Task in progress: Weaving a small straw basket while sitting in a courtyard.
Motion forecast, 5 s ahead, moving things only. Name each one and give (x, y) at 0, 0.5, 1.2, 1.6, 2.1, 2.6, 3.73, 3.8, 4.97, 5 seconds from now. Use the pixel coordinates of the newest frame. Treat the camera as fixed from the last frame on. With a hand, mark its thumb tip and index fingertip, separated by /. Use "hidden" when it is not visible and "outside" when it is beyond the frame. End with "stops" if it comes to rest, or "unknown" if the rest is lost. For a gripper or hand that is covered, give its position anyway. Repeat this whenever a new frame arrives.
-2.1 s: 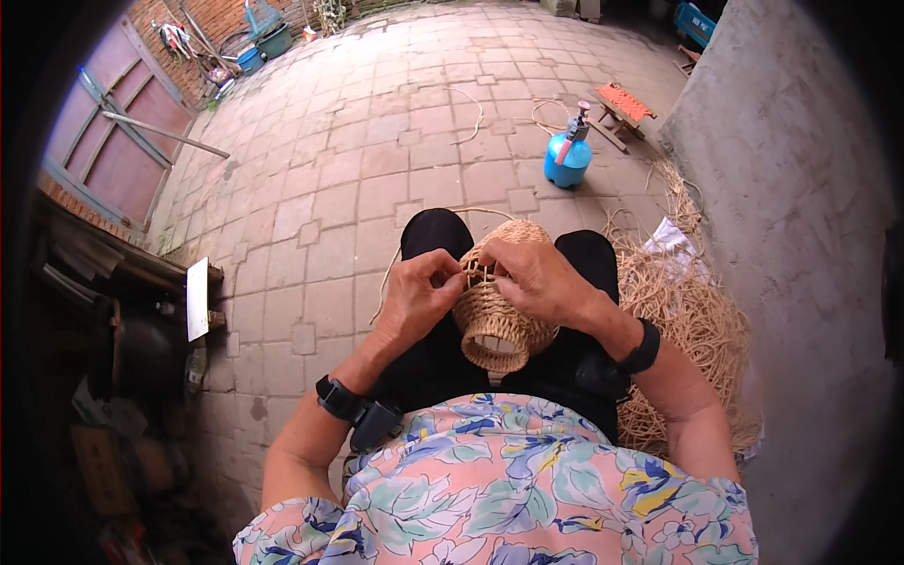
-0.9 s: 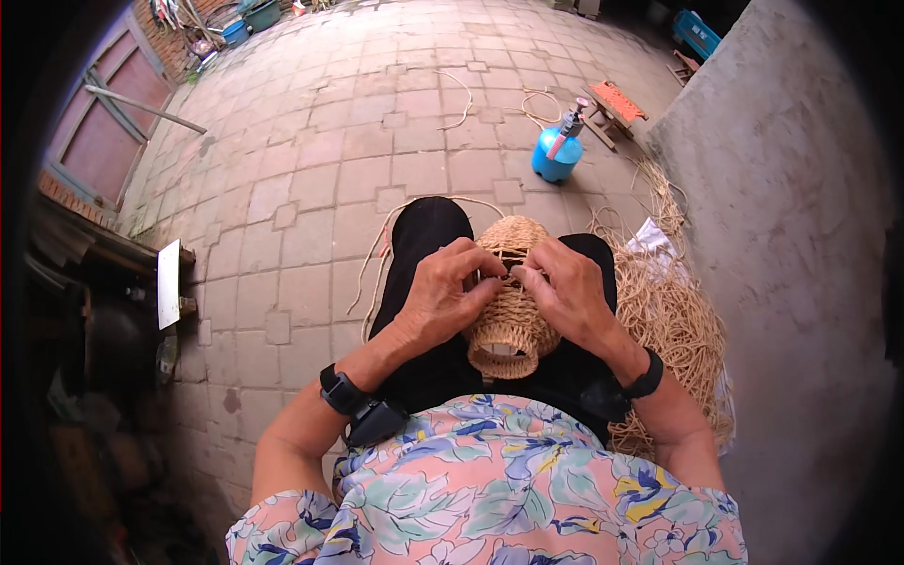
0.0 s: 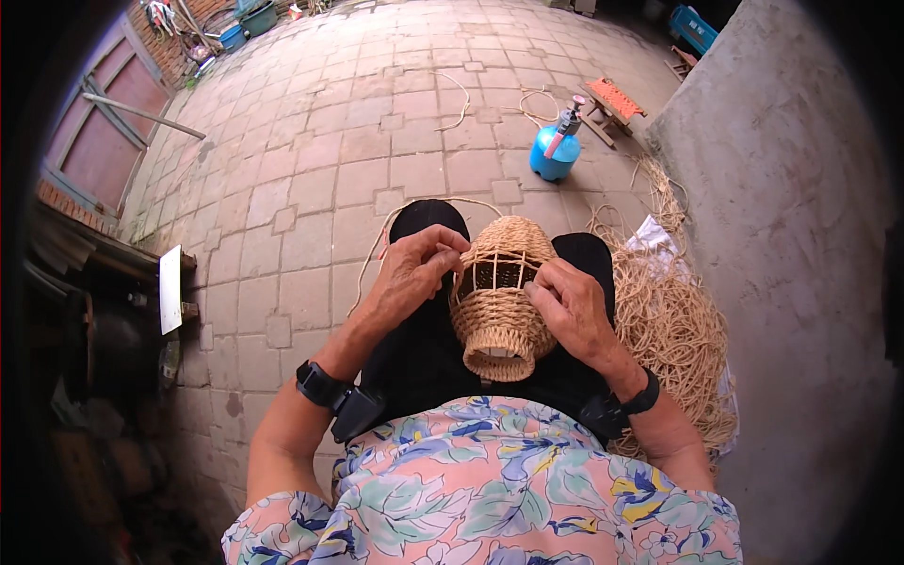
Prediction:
small woven straw basket: (504, 295) (512, 298) (516, 305) (520, 305) (519, 302) (517, 287) stops
twisted straw weaving cord: (520, 288) (540, 289) (544, 311) (561, 322) (576, 324) (569, 284) (575, 271) (586, 264) (591, 276) (591, 276)
left hand: (458, 253)/(465, 248) (510, 285)/(511, 282) (473, 289)/(479, 278) (500, 263)/(510, 260) (518, 281)/(524, 272) (474, 281)/(478, 278) (509, 297)/(480, 296) (508, 300)/(481, 297) (218, 152)/(208, 146) (246, 162)/(239, 152)
right hand: (534, 290)/(546, 296) (558, 275)/(558, 281) (565, 326)/(574, 326) (582, 336)/(588, 338) (588, 344)/(601, 329) (589, 302)/(572, 293) (527, 284)/(529, 278) (536, 285)/(541, 279) (548, 306)/(554, 295) (555, 303)/(561, 296)

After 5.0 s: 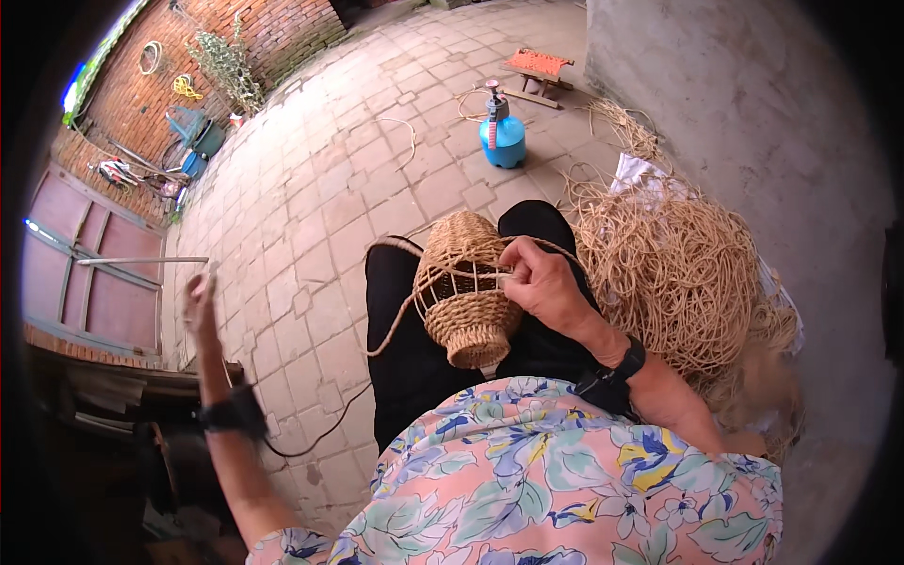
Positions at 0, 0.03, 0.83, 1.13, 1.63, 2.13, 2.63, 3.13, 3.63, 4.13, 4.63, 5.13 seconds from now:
small woven straw basket: (466, 285) (468, 286) (472, 285) (471, 281) (466, 266) (464, 269) (462, 268) (461, 269) (463, 264) (473, 277) stops
twisted straw weaving cord: (530, 240) (531, 240) (530, 234) (535, 237) (471, 279) (488, 263) (483, 214) (461, 263) (503, 295) (493, 296) (537, 289) (538, 287)
left hand: (208, 274)/(200, 272) (229, 273)/(223, 267) (474, 284)/(486, 265) (481, 298)/(490, 283) (438, 266)/(436, 260) (432, 272)/(432, 265) (388, 207)/(391, 203) (390, 258)/(389, 240) (480, 275)/(488, 258) (462, 275)/(464, 259) (419, 228)/(419, 211) (411, 190)/(416, 205)
right hand: (500, 284)/(504, 272) (507, 279)/(511, 271) (504, 284)/(510, 285) (511, 298)/(518, 302) (480, 251)/(494, 259) (509, 270)/(508, 260) (521, 263)/(529, 257) (502, 266)/(502, 264) (512, 260)/(517, 263) (498, 273)/(506, 281) (549, 265)/(559, 243) (617, 226)/(620, 226)

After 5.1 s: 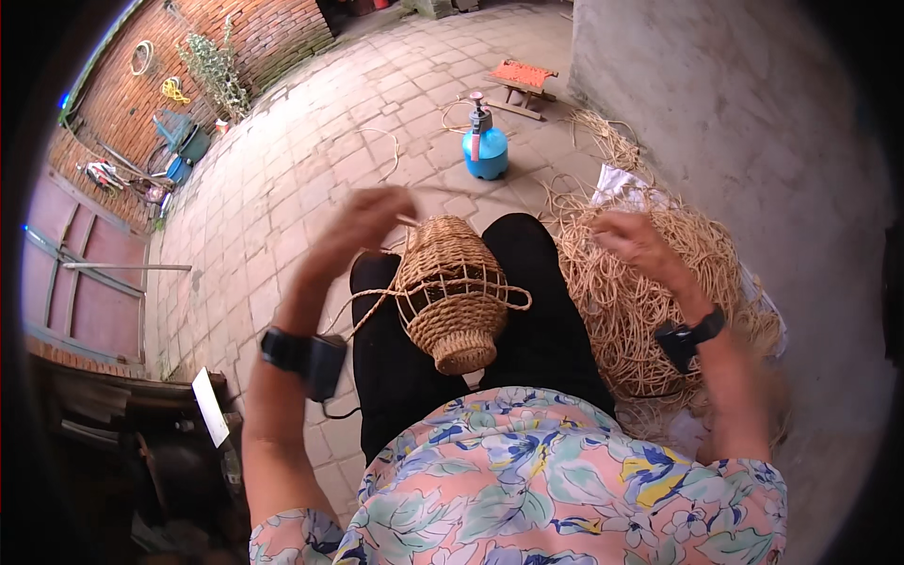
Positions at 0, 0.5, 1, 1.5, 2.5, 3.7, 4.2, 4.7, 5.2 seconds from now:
twisted straw weaving cord: (523, 299) (523, 297) (491, 286) (516, 277) (527, 268) (513, 263) (513, 287) (545, 285) (533, 272)
left hand: (399, 204)/(403, 218) (300, 267)/(297, 246) (424, 295)/(420, 279) (417, 289)/(409, 284) (388, 289)/(382, 273) (404, 320)/(413, 309) (399, 323)/(410, 307) stops
right hand: (600, 239)/(603, 239) (574, 256)/(577, 251) (513, 285)/(514, 285) (530, 272)/(539, 269) (583, 267)/(577, 271) (552, 262)/(552, 263) (524, 267)/(520, 251) (670, 267)/(674, 269) (589, 274)/(593, 282)

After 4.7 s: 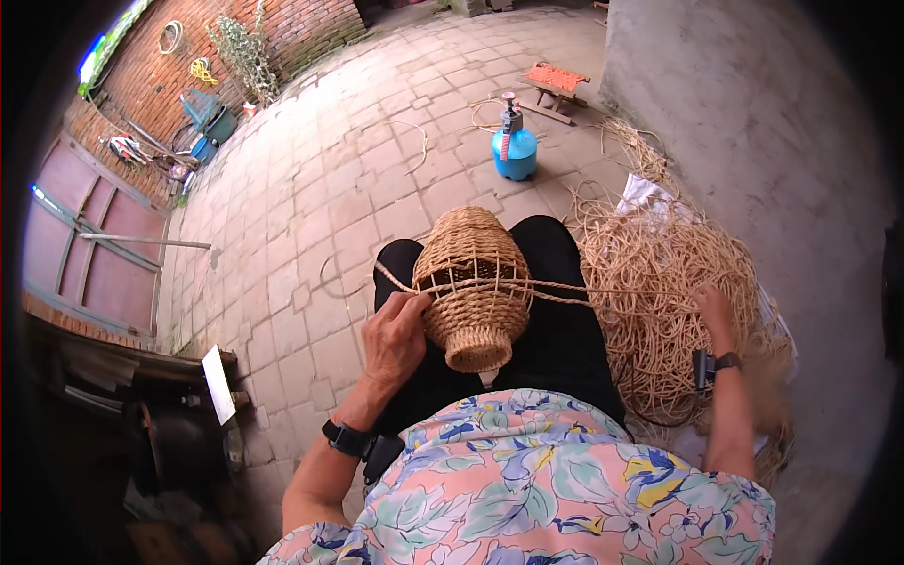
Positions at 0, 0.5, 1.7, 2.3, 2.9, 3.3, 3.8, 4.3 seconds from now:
twisted straw weaving cord: (565, 290) (555, 275) (561, 302) (519, 279) (515, 274) (523, 261) (533, 251) (543, 254)
left hand: (416, 315)/(428, 301) (413, 312)/(426, 301) (419, 290)/(428, 276) (449, 285)/(452, 274) (480, 294)/(475, 287) (476, 294)/(474, 282) (453, 294)/(450, 288) (490, 291)/(489, 287)
right hand: (690, 282)/(693, 284) (610, 282)/(613, 290) (726, 332)/(728, 333) (553, 263)/(522, 272) (539, 258)/(527, 269) (488, 288)/(490, 287) (475, 277)/(474, 267) (563, 270)/(567, 273)

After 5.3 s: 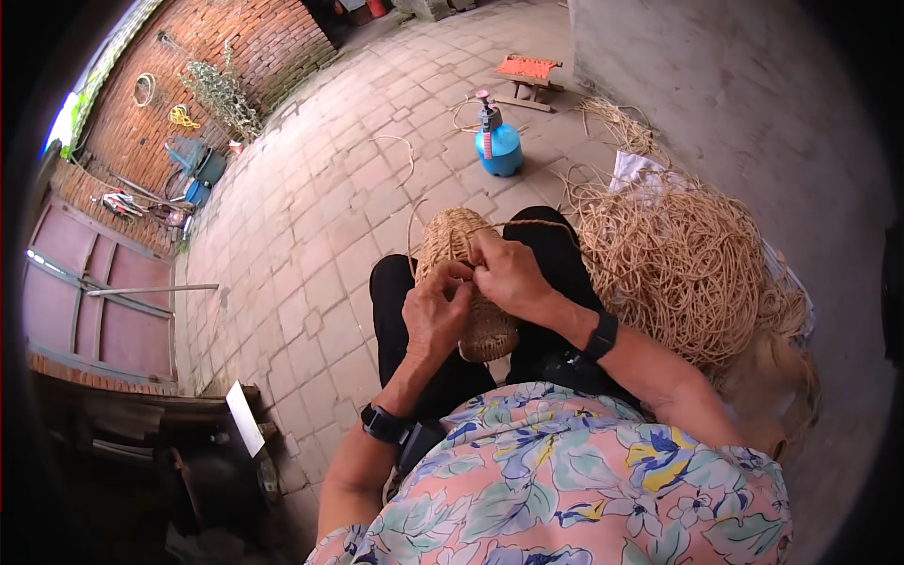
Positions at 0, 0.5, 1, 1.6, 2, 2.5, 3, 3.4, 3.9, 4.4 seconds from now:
small woven straw basket: (469, 284) (470, 283) (472, 283) (471, 283) (470, 283) (470, 282) (470, 281) (471, 282) (471, 282) (470, 254)
twisted straw weaving cord: (523, 223) (519, 233) (500, 224) (542, 253) (552, 251) (530, 266) (536, 274) (550, 279) (561, 281) (497, 271)
left hand: (466, 285)/(464, 276) (442, 246)/(438, 237) (268, 262)/(269, 256) (282, 340)/(277, 334) (440, 307)/(437, 298) (445, 308)/(445, 298) (443, 308)/(443, 298) (443, 289)/(444, 277) (470, 277)/(474, 261) (440, 271)/(433, 265)
right hand: (476, 266)/(479, 254) (510, 277)/(515, 268) (528, 261)/(534, 254) (573, 255)/(573, 225) (672, 223)/(677, 232) (569, 264)/(580, 261) (565, 255)/(569, 250) (681, 262)/(686, 268) (656, 249)/(657, 252) (518, 273)/(527, 270)

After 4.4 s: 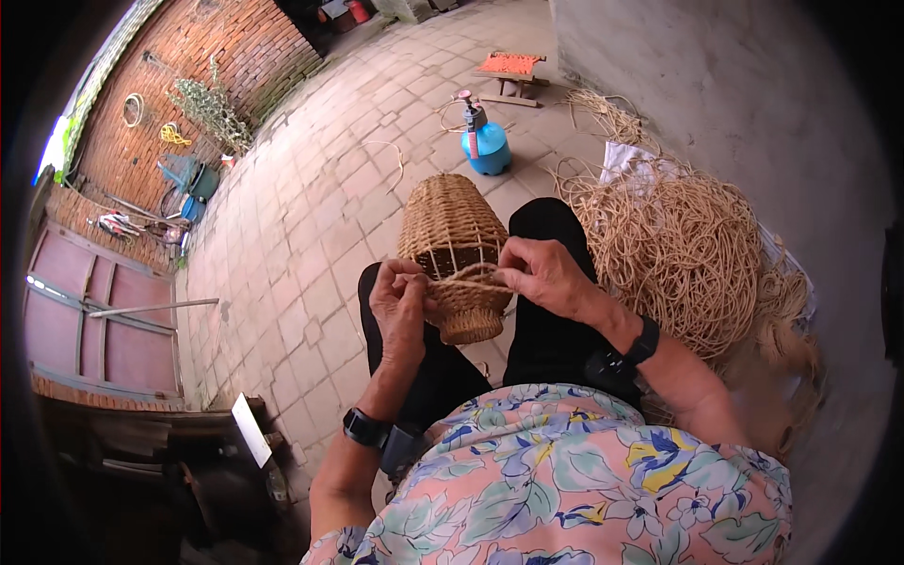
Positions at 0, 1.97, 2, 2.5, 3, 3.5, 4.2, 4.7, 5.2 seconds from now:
small woven straw basket: (455, 257) (463, 287) (462, 287) (459, 293) (457, 294) (452, 294) (454, 292) (458, 296) (443, 309)
twisted straw weaving cord: (480, 274) (572, 303) (574, 302) (568, 324) (548, 347) (544, 360) (543, 359) (540, 305) (533, 298)
loose length of straw cord: hidden hidden hidden hidden hidden hidden (625, 285) (691, 0) (465, 213)
left hand: (424, 277)/(416, 272) (474, 300)/(479, 303) (473, 303)/(477, 305) (460, 313)/(459, 317) (456, 318)/(452, 324) (451, 324)/(449, 328) (454, 322)/(452, 328) (458, 328)/(459, 323) (446, 239)/(451, 196)
right hand: (501, 275)/(510, 271) (482, 291)/(487, 291) (480, 294)/(485, 292) (695, 327)/(708, 334) (648, 308)/(651, 315) (567, 302)/(568, 302) (624, 278)/(622, 289) (745, 19)/(715, 14) (472, 241)/(451, 210)

